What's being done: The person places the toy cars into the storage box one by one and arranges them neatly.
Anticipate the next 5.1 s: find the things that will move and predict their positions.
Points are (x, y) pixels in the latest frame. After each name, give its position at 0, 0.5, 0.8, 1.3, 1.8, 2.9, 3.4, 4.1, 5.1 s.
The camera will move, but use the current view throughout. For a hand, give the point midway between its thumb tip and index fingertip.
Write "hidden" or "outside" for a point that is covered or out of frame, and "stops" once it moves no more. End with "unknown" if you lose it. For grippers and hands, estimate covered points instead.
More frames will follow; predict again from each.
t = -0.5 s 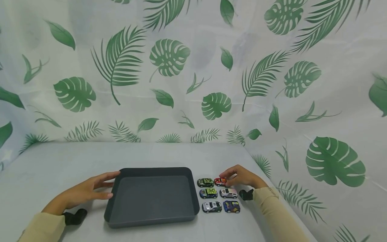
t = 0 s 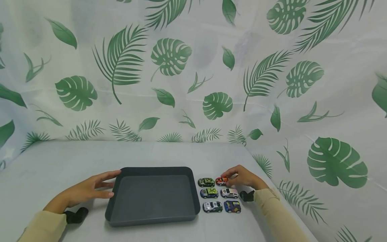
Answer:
red toy car: (223, 181) (224, 177) (222, 175) (217, 173) (209, 172) (191, 171) (182, 173) (168, 174) (150, 179)
right hand: (230, 181) (230, 177) (229, 175) (224, 173) (217, 171) (199, 171) (189, 172) (177, 173) (159, 179)

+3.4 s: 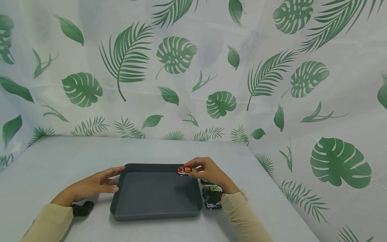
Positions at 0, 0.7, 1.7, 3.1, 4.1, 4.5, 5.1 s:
red toy car: (186, 171) (172, 171) (154, 176) (139, 175) (136, 178) stops
right hand: (192, 170) (181, 171) (163, 176) (148, 175) (144, 178) (145, 175) (151, 172)

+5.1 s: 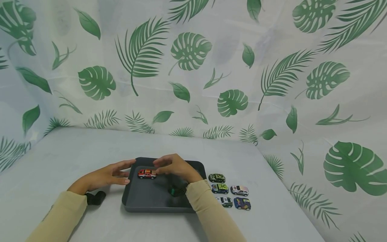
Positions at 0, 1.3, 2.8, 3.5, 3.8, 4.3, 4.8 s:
right hand: (161, 167) (180, 163) (203, 166) (214, 169) (220, 170) (228, 173) (237, 175)

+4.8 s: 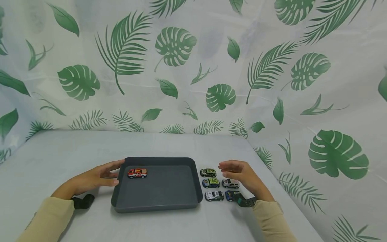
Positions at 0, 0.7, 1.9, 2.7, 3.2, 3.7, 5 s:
white and pink toy car: (230, 184) (230, 184) (230, 183) (230, 180) (226, 178) (221, 176) (202, 172)
right hand: (226, 170) (233, 174) (236, 183) (235, 180) (230, 177) (225, 176) (208, 171)

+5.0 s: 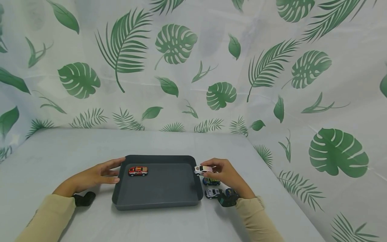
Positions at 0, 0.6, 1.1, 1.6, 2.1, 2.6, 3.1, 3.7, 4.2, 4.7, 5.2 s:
white and pink toy car: (203, 170) (193, 173) (186, 173) (179, 173) (170, 174) (160, 176) (153, 177) (147, 179) (143, 180) (140, 180) (137, 182)
right hand: (209, 169) (198, 173) (191, 172) (184, 173) (175, 174) (166, 175) (159, 177) (153, 178) (149, 178) (146, 178) (143, 180)

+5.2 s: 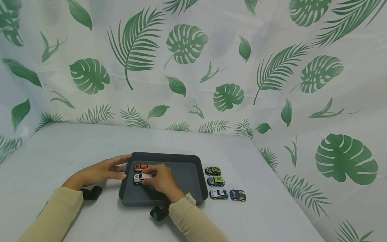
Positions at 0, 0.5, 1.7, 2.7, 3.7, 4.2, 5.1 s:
right hand: (149, 177) (149, 178) (161, 176) (177, 181) (194, 179) (203, 179) (222, 178)

